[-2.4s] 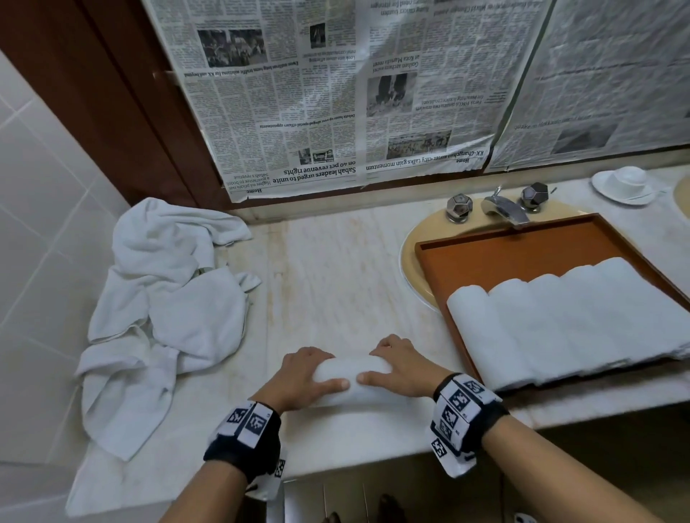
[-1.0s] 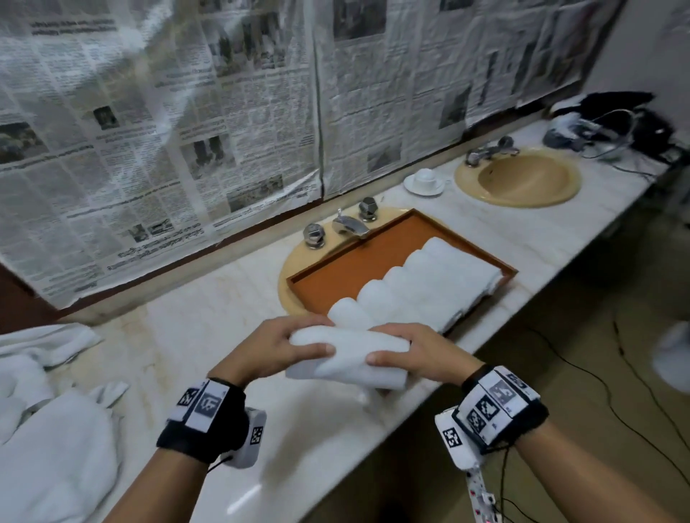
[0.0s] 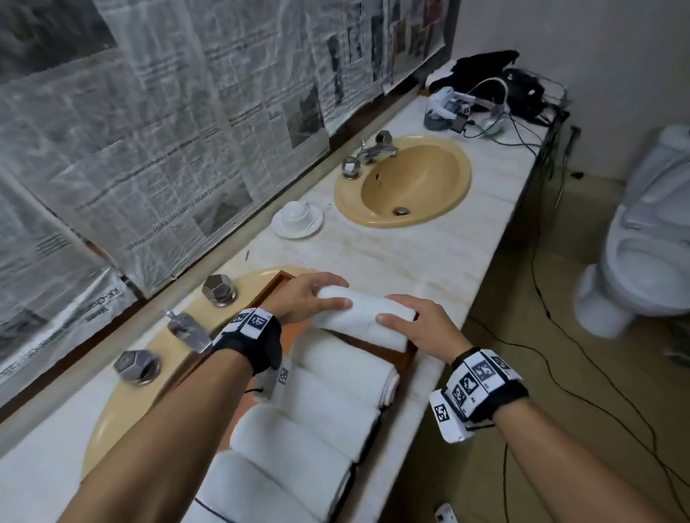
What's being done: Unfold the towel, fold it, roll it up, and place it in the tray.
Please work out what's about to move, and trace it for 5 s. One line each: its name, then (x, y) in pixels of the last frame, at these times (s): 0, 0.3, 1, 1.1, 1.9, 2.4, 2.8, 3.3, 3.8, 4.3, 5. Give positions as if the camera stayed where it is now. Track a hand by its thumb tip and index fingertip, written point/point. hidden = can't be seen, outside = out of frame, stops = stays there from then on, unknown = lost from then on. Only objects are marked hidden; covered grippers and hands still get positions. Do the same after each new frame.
rolled white towel: (363, 316) (364, 328) (372, 333) (373, 333) (365, 326) (355, 332) stops
left hand: (350, 303)/(347, 289) (355, 309)/(353, 300) (361, 314)/(351, 301) (359, 315)/(349, 297) (343, 325)/(332, 297) (216, 464)/(202, 412) outside outside outside outside outside
right hand: (378, 317)/(383, 300) (378, 325)/(386, 319) (384, 342)/(396, 321) (382, 344)/(396, 320) (381, 345)/(396, 308) (286, 435)/(300, 371) outside outside outside outside outside

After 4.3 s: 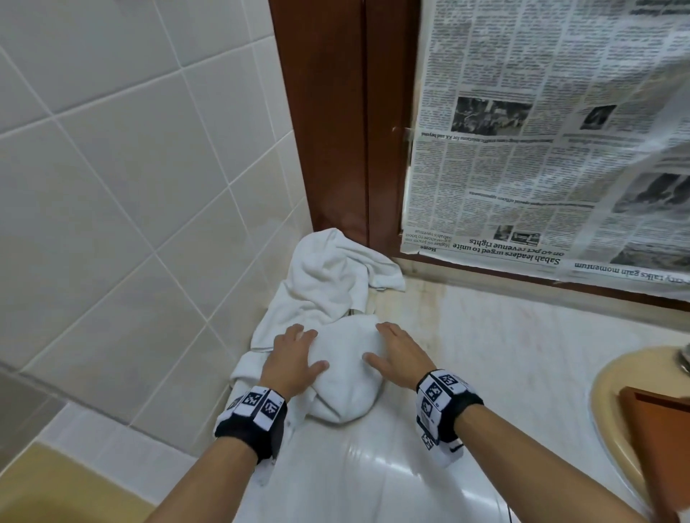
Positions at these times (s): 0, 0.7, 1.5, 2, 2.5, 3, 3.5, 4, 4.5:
white hand towel: (345, 367) (360, 455) outside outside outside outside outside outside outside
left hand: (326, 361)/(313, 330) (350, 413)/(344, 405) (408, 440)/(413, 436) outside/(514, 510) (381, 443)/(373, 435) (365, 513)/outside outside outside (358, 494)/(362, 504)
right hand: (365, 352)/(379, 323) (406, 411)/(401, 405) (458, 472)/(463, 460) outside outside outside outside outside outside

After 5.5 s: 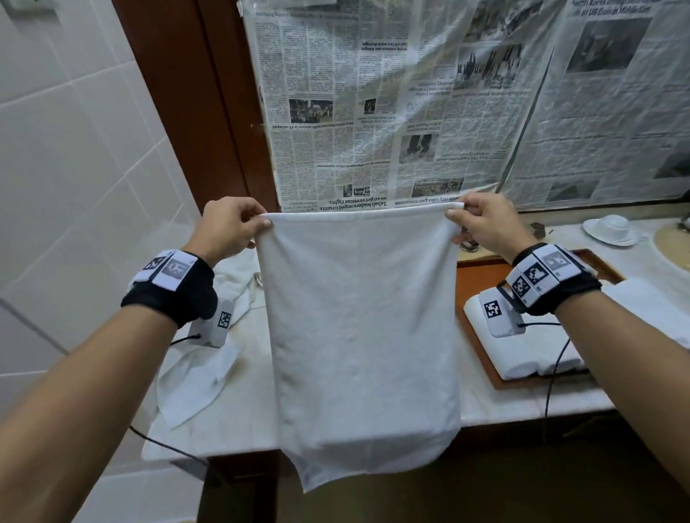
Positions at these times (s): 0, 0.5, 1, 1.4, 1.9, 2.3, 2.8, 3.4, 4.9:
white hand towel: (363, 345) (369, 328) (366, 322) (364, 324) (362, 317) (360, 323) (361, 321) (365, 318) (374, 311)
left hand: (269, 218)/(266, 223) (289, 229)/(290, 232) (303, 256)/(303, 257) (302, 264)/(302, 266) (314, 264)/(307, 256) (338, 276)/(323, 265) (338, 268)/(325, 255) (375, 266)/(372, 253) (398, 260)/(400, 260)
right hand: (449, 213)/(448, 214) (424, 224)/(427, 230) (409, 247)/(410, 252) (402, 256)/(404, 262) (392, 256)/(400, 251) (367, 277)/(380, 262) (367, 267)/(380, 252) (409, 277)/(417, 275) (417, 284)/(419, 287)

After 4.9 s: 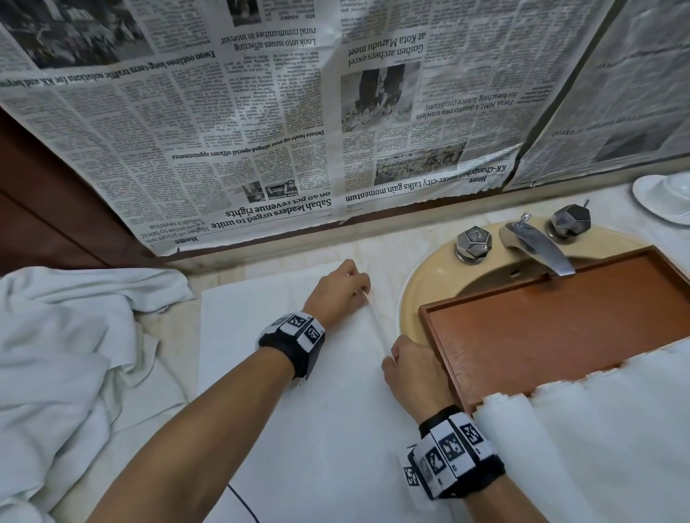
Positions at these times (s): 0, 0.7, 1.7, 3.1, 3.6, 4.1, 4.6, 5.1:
white hand towel: (323, 410) (226, 429) (255, 439) (283, 436) (273, 476) (268, 475) (261, 478) (272, 482)
left hand: (360, 297)/(363, 295) (210, 309)/(217, 302) (207, 330)/(217, 307) (240, 355)/(226, 329) (240, 395)/(238, 378) (223, 403)/(222, 389) (223, 426)/(219, 401) (230, 423)/(242, 407)
right hand: (392, 354)/(396, 357) (231, 368)/(234, 374) (248, 374)/(265, 338) (299, 374)/(312, 338) (280, 480)/(294, 479) outside outside/(219, 512) outside

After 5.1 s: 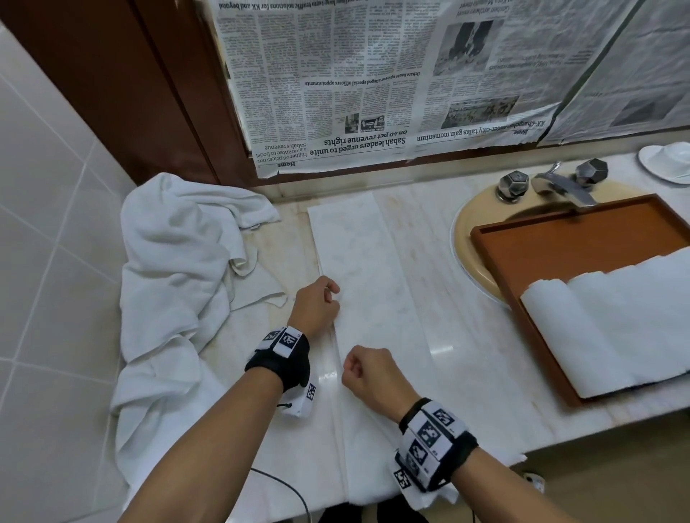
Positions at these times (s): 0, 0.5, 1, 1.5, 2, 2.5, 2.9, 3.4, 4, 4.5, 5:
white hand towel: (370, 340) (367, 344) (376, 326) (367, 304) (372, 327) (375, 334) (393, 340) (406, 345) (386, 339) (380, 333) (386, 333)
left hand: (329, 304)/(337, 293) (337, 304)/(336, 285) (355, 293)/(337, 270) (345, 251)/(325, 232) (349, 293)/(340, 270) (344, 272)/(337, 256) (381, 317)/(382, 300) (374, 320)/(377, 316) (343, 361)/(352, 352) (380, 385)/(372, 351) (377, 405)/(364, 368)
right hand: (348, 373)/(347, 376) (375, 341)/(371, 331) (390, 302)/(390, 273) (371, 258)/(375, 235) (381, 295)/(378, 272) (383, 282)/(383, 255) (473, 343)/(464, 331) (479, 357)/(487, 355) (371, 479)/(366, 451) (391, 383)/(387, 345) (418, 424)/(411, 385)

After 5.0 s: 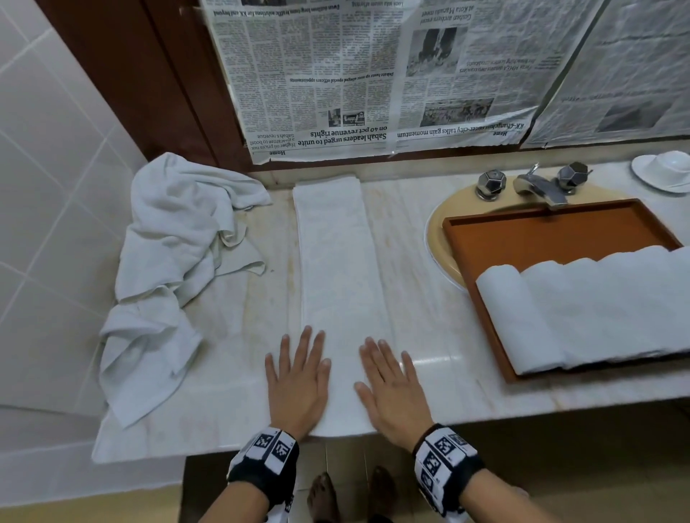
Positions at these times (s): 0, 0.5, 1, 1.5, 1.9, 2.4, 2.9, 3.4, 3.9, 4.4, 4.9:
left hand: (325, 362)/(320, 331) (336, 416)/(334, 387) (328, 411)/(330, 409) (323, 403)/(327, 401) (332, 410)/(334, 397) (326, 385)/(327, 381) (341, 421)/(341, 401) (334, 396)/(339, 380) (331, 386)/(329, 378) (349, 418)/(338, 395) (337, 393)/(337, 381)
right hand: (361, 384)/(364, 353) (381, 433)/(380, 403) (389, 402)/(382, 398) (388, 428)/(390, 413) (383, 392)/(384, 386) (399, 404)/(395, 391) (392, 421)/(398, 412) (393, 376)/(392, 367) (388, 418)/(388, 395) (386, 395)/(382, 381) (384, 400)/(386, 385)

